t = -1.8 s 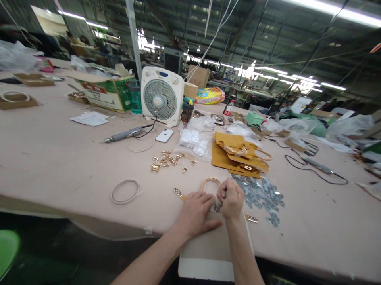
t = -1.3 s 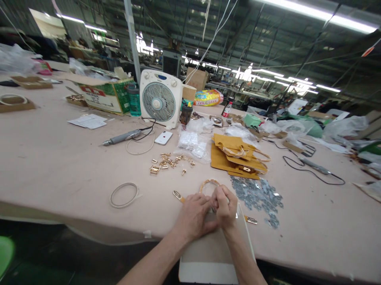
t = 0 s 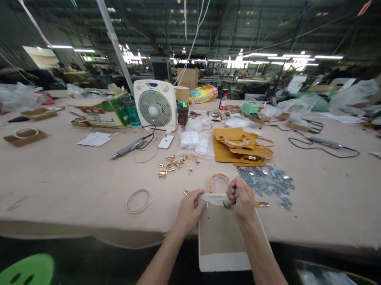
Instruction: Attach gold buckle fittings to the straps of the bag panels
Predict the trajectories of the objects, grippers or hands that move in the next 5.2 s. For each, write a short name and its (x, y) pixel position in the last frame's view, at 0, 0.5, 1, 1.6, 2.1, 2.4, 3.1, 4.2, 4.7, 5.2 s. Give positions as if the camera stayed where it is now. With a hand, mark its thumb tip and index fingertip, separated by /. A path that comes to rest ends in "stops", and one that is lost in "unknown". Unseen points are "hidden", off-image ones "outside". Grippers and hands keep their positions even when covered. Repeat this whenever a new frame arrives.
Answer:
beige bag panel with handle and yellow straps: (225, 231) (236, 234) (234, 230) (232, 230) (230, 232) (231, 230) (235, 228) (225, 208) stops
grey metal cylinder tool: (230, 201) (208, 213) (206, 204) (205, 199) (207, 200) (202, 202) (220, 211) hidden hidden hidden
left hand: (205, 203)/(206, 192) (203, 205)/(207, 194) (204, 204)/(210, 196) (201, 206)/(210, 197) (200, 205)/(209, 201) (201, 205)/(210, 205) (202, 201)/(208, 195) (200, 189)/(201, 178) (178, 218)/(180, 207) (162, 248)/(165, 243)
right hand: (238, 179)/(234, 189) (221, 200)/(216, 214) (213, 186)/(209, 198) (209, 173)/(207, 183) (217, 181)/(214, 194) (208, 183)/(208, 198) (225, 196)/(222, 210) unknown

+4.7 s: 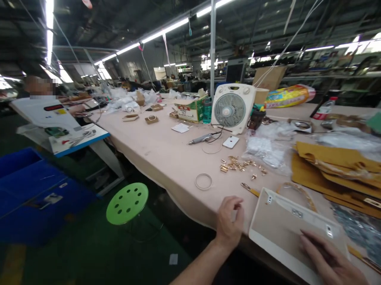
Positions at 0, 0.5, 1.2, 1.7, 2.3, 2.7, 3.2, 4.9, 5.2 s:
small piece of tape: hidden (222, 218) (226, 214) (278, 222) (364, 234) (340, 225) (334, 227) hidden hidden
left hand: (241, 208)/(244, 200) (221, 222)/(219, 222) (224, 217)/(223, 224) unknown

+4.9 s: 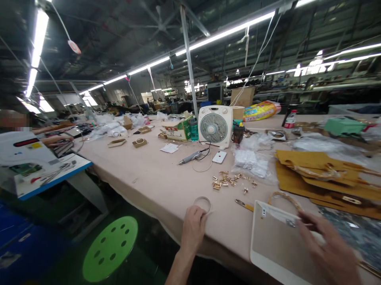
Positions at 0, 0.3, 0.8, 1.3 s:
left hand: (205, 216)/(208, 217) (227, 228)/(230, 228) (211, 212)/(211, 208) (212, 213)/(211, 205)

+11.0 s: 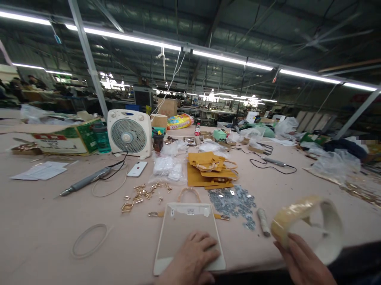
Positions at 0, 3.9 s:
wide cream tape roll: (307, 230) (217, 206)
left hand: outside/(226, 261) (154, 247)/(152, 241)
right hand: (269, 243)/(264, 233) (203, 225)/(195, 210)

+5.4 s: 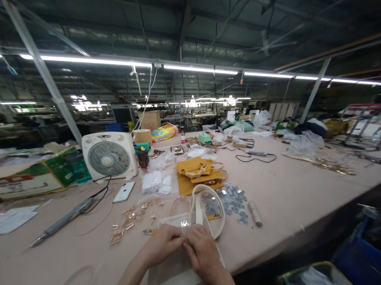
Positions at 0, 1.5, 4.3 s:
wide cream tape roll: (207, 211) (215, 210) hidden
left hand: (180, 242)/(177, 250) (189, 223)/(187, 223) (185, 237)/(187, 235)
right hand: (185, 244)/(186, 247) (205, 229)/(214, 212) (262, 260)/(263, 247)

